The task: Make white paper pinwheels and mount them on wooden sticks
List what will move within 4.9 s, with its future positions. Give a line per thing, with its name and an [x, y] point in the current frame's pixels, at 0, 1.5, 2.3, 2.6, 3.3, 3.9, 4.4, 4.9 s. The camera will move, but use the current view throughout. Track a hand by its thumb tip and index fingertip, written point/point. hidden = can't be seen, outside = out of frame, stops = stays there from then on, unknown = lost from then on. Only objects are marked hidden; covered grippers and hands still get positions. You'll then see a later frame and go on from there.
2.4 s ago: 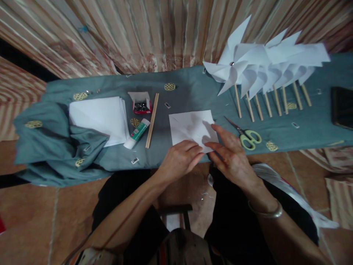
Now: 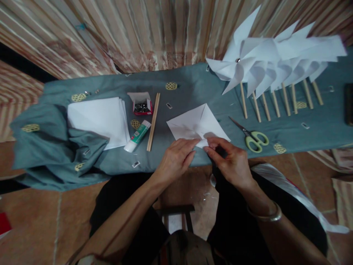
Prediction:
right hand: [206, 148]/[206, 141] [205, 148]/[201, 142] [205, 148]/[201, 143] [205, 148]/[201, 142] [206, 147]/[197, 135] [203, 147]/[197, 134] [201, 146]/[195, 135] [212, 143]/[207, 127]

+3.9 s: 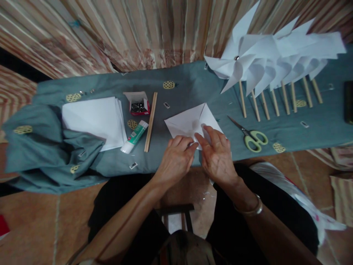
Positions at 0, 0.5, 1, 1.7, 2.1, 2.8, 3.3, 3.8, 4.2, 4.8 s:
white paper sheet folded into a pinwheel: [197, 129] [197, 129] [197, 130] [188, 133] [186, 135] [184, 136] stops
left hand: [193, 151]/[198, 145] [192, 151]/[198, 145] [194, 151]/[198, 145] [170, 143]/[176, 135] [190, 162]/[195, 153] [196, 166]/[197, 158] [197, 162]/[195, 160] [194, 162]/[192, 159] [193, 173]/[194, 164] [192, 173]/[196, 160]
right hand: [202, 147]/[195, 134] [200, 146]/[193, 135] [211, 143]/[205, 127] [217, 141]/[213, 131] [216, 146]/[207, 132] [209, 156]/[197, 144] [204, 161]/[194, 148] [200, 161]/[192, 157] [199, 164]/[194, 163] [196, 157]/[193, 156]

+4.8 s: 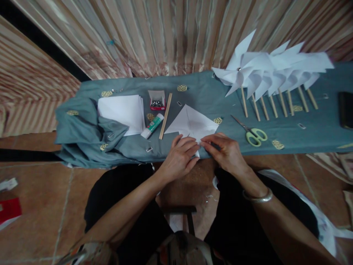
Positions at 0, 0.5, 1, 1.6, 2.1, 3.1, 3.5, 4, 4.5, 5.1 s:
right hand: [203, 144]/[200, 144] [204, 139]/[203, 140] [202, 135]/[203, 137] [200, 134]/[202, 135] [200, 133]/[202, 135] [199, 133]/[201, 134] [202, 134]/[193, 132] [195, 140]/[188, 132] [210, 127]/[206, 116] [214, 128]/[215, 122]

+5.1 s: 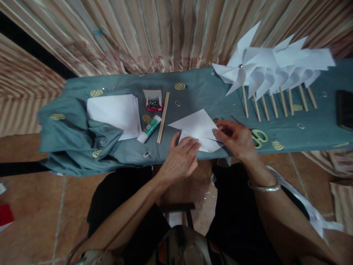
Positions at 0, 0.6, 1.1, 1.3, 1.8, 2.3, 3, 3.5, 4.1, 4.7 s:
white paper sheet folded into a pinwheel: [197, 132] [199, 131] [198, 137] [197, 138] [197, 141] [197, 139] [192, 139] [188, 138] [188, 141] [195, 139]
left hand: [196, 157]/[202, 146] [197, 155]/[204, 143] [182, 147]/[180, 129] [183, 147]/[182, 131] [178, 144]/[182, 126] [180, 137]/[187, 120] [196, 165]/[198, 161] [195, 164]/[201, 154] [191, 167]/[195, 159] [201, 168]/[203, 164]
right hand: [214, 130]/[214, 123] [216, 133]/[214, 127] [223, 141]/[215, 134] [224, 145]/[214, 140] [219, 152]/[209, 146] [215, 152]/[209, 148] [206, 154]/[202, 152] [204, 151]/[200, 146] [204, 150]/[201, 149] [220, 141]/[218, 141]

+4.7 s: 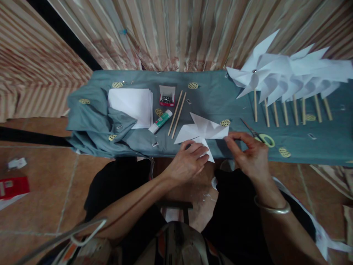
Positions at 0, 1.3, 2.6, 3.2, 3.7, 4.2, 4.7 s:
white paper sheet folded into a pinwheel: [202, 135] [211, 128] stops
left hand: [204, 163]/[207, 159] [204, 158]/[207, 150] [208, 158]/[217, 142] [209, 157]/[216, 142] [209, 157]/[214, 142] [209, 158]/[215, 145] [209, 157]/[212, 146]
right hand: [226, 139]/[223, 139] [216, 141]/[213, 137] [216, 140]/[213, 139] [216, 141]/[213, 140] [218, 140]/[212, 131] [214, 140]/[207, 130] [209, 140]/[205, 130]

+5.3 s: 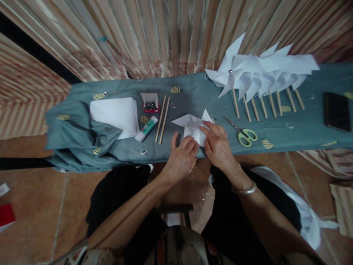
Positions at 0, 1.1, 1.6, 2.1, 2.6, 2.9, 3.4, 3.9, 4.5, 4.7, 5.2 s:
white paper sheet folded into a pinwheel: [196, 128] [201, 135] [199, 130] [198, 128] stops
left hand: [196, 156]/[200, 147] [192, 154]/[198, 142] [195, 156]/[200, 146] [196, 154]/[199, 147] [196, 154]/[199, 147] [196, 154]/[199, 146] [196, 155]/[199, 147] [199, 156]/[201, 148] [180, 134]/[184, 128] [182, 128]/[187, 124] [187, 126]/[195, 124]
right hand: [208, 138]/[199, 128] [214, 134]/[216, 129] [209, 143]/[214, 135] [209, 149]/[205, 139] [205, 146]/[200, 144] [206, 139]/[201, 136] [205, 133]/[204, 130] stops

